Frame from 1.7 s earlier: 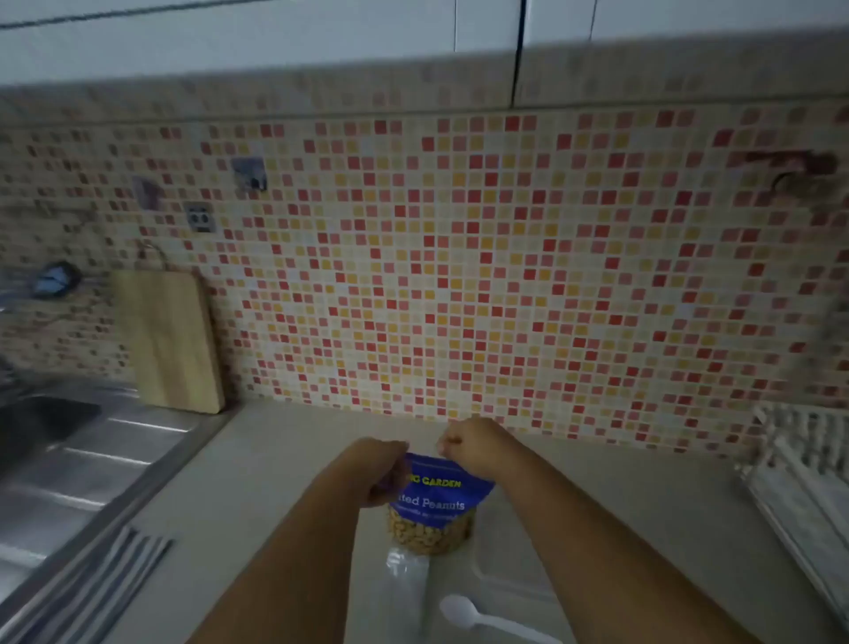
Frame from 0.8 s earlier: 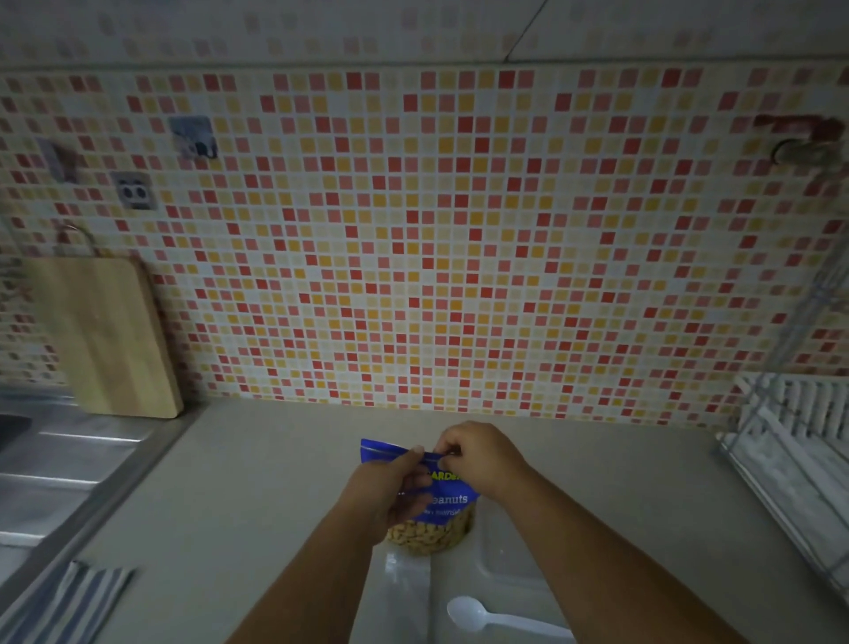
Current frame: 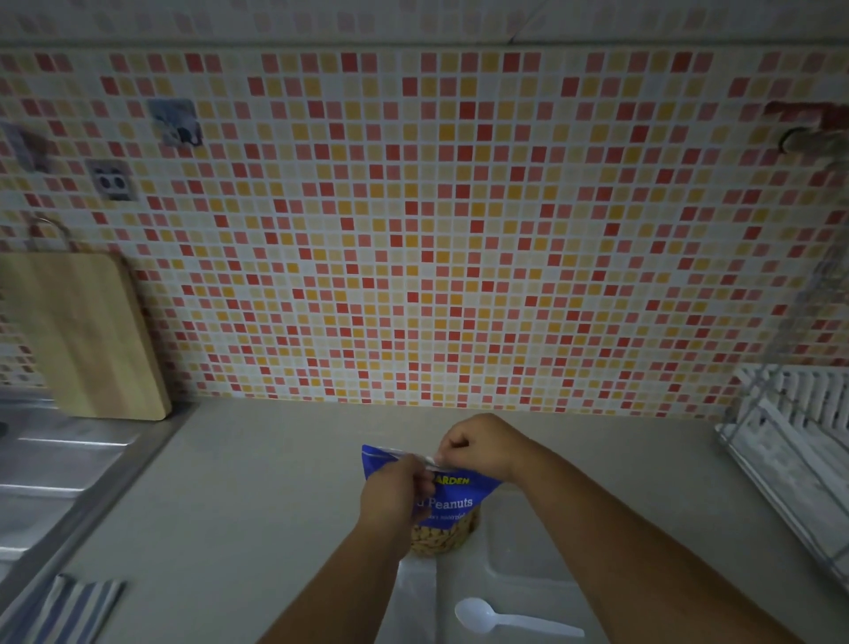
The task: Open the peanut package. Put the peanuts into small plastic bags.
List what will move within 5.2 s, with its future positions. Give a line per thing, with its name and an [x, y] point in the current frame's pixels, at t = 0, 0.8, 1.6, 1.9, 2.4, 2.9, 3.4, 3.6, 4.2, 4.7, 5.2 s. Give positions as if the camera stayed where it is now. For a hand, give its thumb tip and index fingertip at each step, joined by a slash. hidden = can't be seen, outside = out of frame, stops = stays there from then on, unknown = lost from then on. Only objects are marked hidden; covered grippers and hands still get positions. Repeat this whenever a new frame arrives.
white plastic spoon: [511, 620] [511, 620] [511, 620] [511, 620] [511, 620] [497, 631] [444, 458] [429, 485] [444, 486] [456, 481] [456, 481]
small clear plastic bag: [413, 600] [413, 600] [413, 600] [413, 600] [413, 600] [413, 600] [418, 597] [420, 612] [420, 613] [423, 602] [429, 567]
left hand: [422, 467]/[433, 478] [422, 481]/[432, 492] [388, 443]/[421, 451] [385, 443]/[416, 452] [370, 512]/[379, 520] [404, 587]/[392, 558] [401, 584]/[399, 576] [405, 584]/[410, 574] [397, 578]/[391, 586] [439, 585]/[437, 574] [428, 556]/[411, 562]
right hand: [438, 454]/[435, 458] [453, 430]/[449, 423] [483, 420]/[446, 441] [488, 420]/[452, 440] [503, 602]/[512, 610] [507, 623]/[509, 612] [472, 463]/[450, 450] [440, 485]/[442, 462] [452, 451]/[447, 456] [428, 573]/[437, 569] [441, 545]/[448, 533]

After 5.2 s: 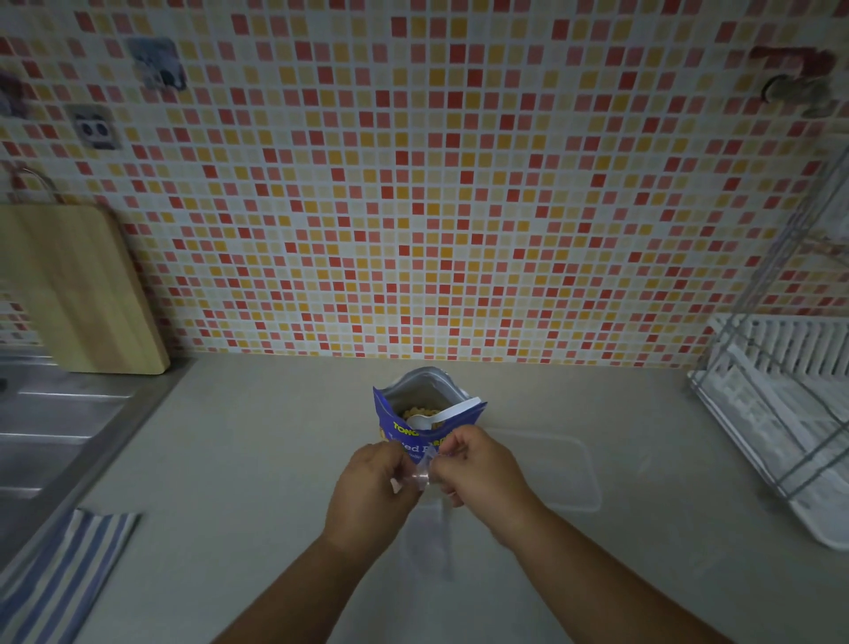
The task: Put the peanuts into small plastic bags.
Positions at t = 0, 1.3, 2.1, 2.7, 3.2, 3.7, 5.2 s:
white plastic spoon: [447, 413] hidden [429, 414] [443, 405] [469, 375] [429, 354] [465, 390]
small clear plastic bag: [422, 482] [413, 441] [398, 406] [377, 385] [397, 388] [408, 376] [391, 382]
left hand: [420, 476]/[406, 480] [429, 461]/[428, 423] [416, 418]/[411, 389] [399, 389]/[390, 368] [415, 406]/[408, 369] [433, 381]/[421, 359] [413, 394]/[402, 364]
right hand: [432, 465]/[438, 455] [447, 409]/[424, 409] [449, 415]/[444, 392] [483, 401]/[477, 400] [517, 369]/[518, 374] [448, 327]/[430, 330] [510, 369]/[498, 381]

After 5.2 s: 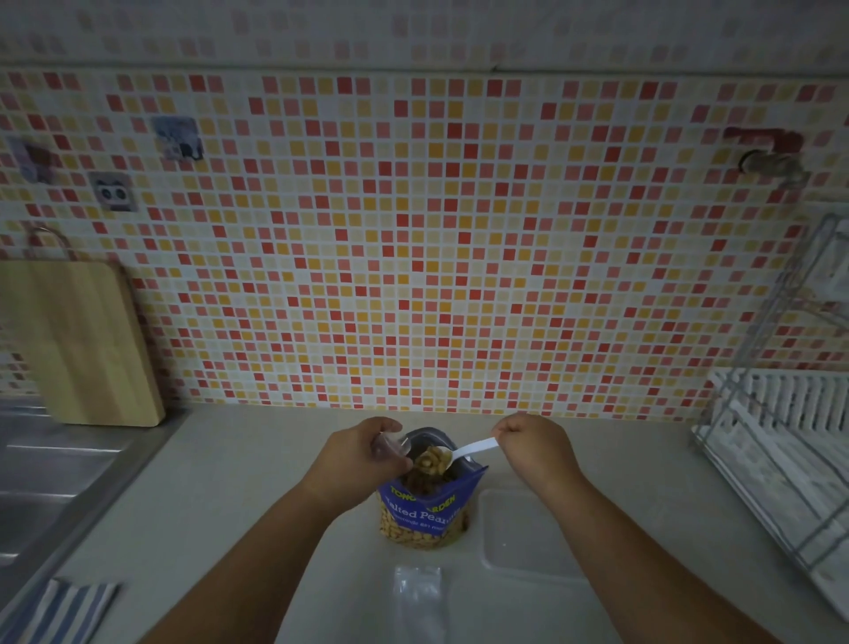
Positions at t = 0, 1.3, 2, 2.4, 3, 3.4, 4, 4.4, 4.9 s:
white plastic spoon: [464, 451] [454, 443] [468, 469] [468, 469] [468, 469] [468, 469] hidden hidden hidden
small clear plastic bag: [389, 446] [398, 423] [428, 473] [486, 601] [485, 638] [487, 638] [486, 619] stops
small clear plastic bag: [421, 605] [421, 605] [421, 605] [421, 605] [422, 603] [417, 599] [433, 497] [435, 489] [420, 480]
left hand: [411, 457]/[400, 424] [412, 422]/[406, 402] [404, 430]/[450, 423] [431, 555]/[434, 580] [387, 589]/[401, 577] [406, 574]/[405, 578] [439, 497]/[418, 514] [458, 520]/[439, 457] [444, 494]/[447, 452]
right hand: [510, 429]/[498, 442] [470, 400]/[472, 405] [437, 429]/[431, 440] [476, 546]/[483, 554] [490, 582]/[493, 610] [480, 580]/[494, 585] [447, 479]/[449, 482] [461, 479]/[436, 468] [445, 469]/[408, 460]

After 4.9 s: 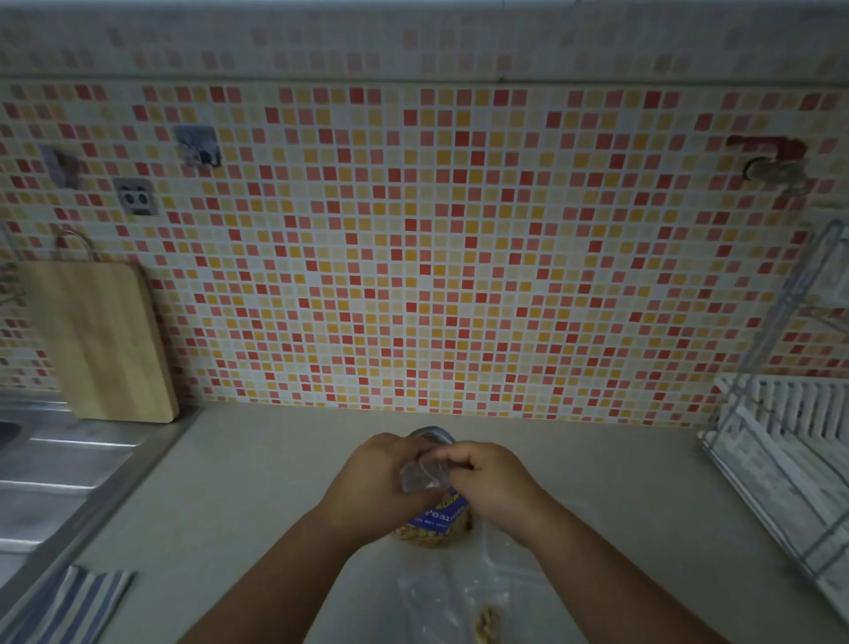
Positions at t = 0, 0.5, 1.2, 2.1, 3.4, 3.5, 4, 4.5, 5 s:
white plastic spoon: hidden [459, 473] hidden [465, 456] [442, 470] [434, 480] [439, 470] [469, 440] [456, 428]
small clear plastic bag: [424, 475] [408, 468] [391, 460] [390, 454] [393, 438] [393, 444] [392, 448] [397, 445] [422, 444]
left hand: [447, 490]/[451, 449] [436, 485]/[427, 440] [412, 462]/[411, 447] [414, 467]/[402, 428] [412, 429]/[404, 413] [412, 438]/[405, 420] [409, 443]/[402, 426] [417, 450]/[405, 418] [438, 451]/[430, 422]
right hand: [448, 466]/[413, 456] [473, 473]/[468, 448] [443, 464]/[439, 465] [515, 462]/[512, 457] [456, 458]/[452, 435] [442, 474]/[445, 451] [469, 457]/[469, 468] [521, 439]/[514, 428] [492, 401]/[486, 409]

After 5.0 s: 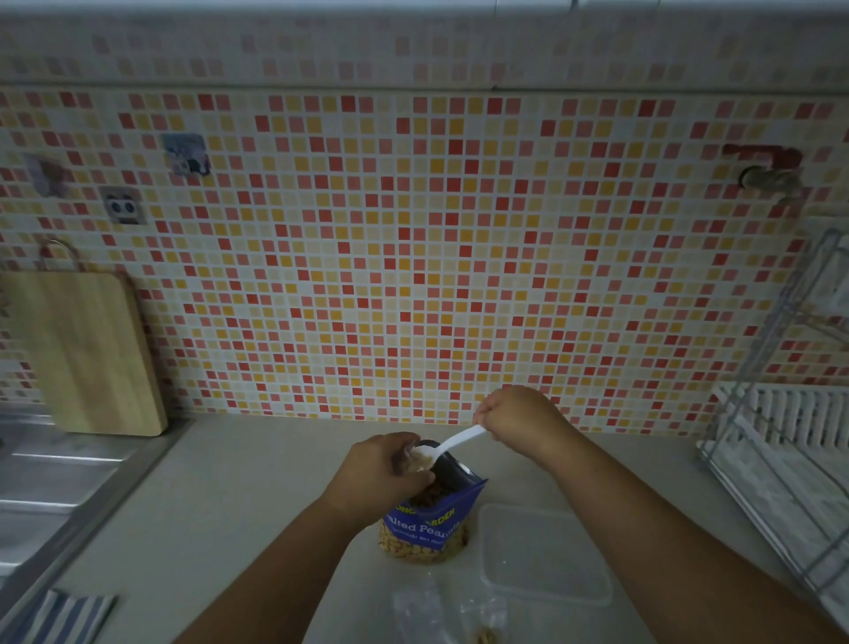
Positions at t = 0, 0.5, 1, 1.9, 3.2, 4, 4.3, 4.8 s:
white plastic spoon: [451, 442] [439, 402] [467, 470] [464, 486] stops
small clear plastic bag: [415, 461] [394, 449] [397, 470] [467, 619] outside stops
small clear plastic bag: [422, 615] [422, 615] [422, 615] [422, 615] [385, 637] [394, 625] [410, 582] [432, 551]
left hand: [432, 468]/[425, 438] [414, 450]/[406, 429] [407, 437]/[407, 413] [443, 547]/[471, 564] [358, 628]/[371, 590] [389, 625]/[400, 562] [426, 562]/[400, 578] [433, 539]/[421, 536]
right hand: [488, 415]/[482, 422] [469, 376]/[459, 382] [452, 463]/[447, 455] [475, 565]/[478, 576] [443, 624]/[458, 611] [412, 576]/[412, 583] [427, 533]/[423, 538] [448, 515]/[429, 505]

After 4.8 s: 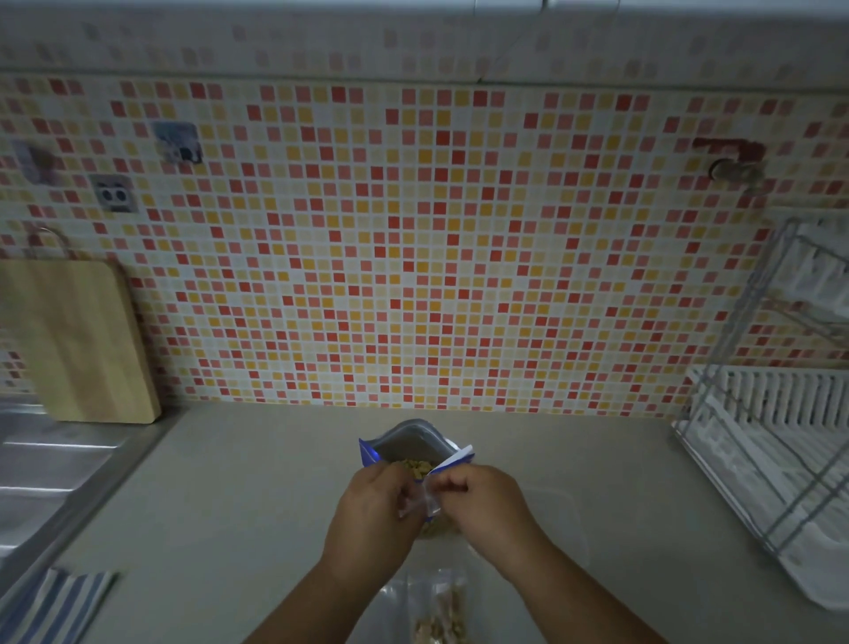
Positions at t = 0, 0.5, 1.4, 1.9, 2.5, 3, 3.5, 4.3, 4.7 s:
white plastic spoon: [452, 459] [448, 462] [439, 467] [433, 464] [426, 462] [454, 450] [464, 426] [433, 381] [456, 387]
small clear plastic bag: [421, 501] [423, 473] [387, 433] [377, 428] [371, 426] [376, 427] [394, 430] [403, 406] [389, 394]
left hand: [422, 506]/[411, 503] [450, 500]/[450, 453] [406, 444]/[407, 431] [397, 434]/[397, 429] [391, 430]/[390, 423] [401, 441]/[388, 412] [412, 450]/[402, 414] [425, 423]/[417, 407] [405, 401]/[402, 390]
right hand: [436, 482]/[419, 475] [444, 475]/[418, 477] [457, 465]/[457, 441] [433, 460]/[426, 437] [456, 448]/[450, 454] [498, 427]/[485, 439] [510, 409]/[505, 427] [452, 345]/[439, 349] [497, 352]/[483, 360]

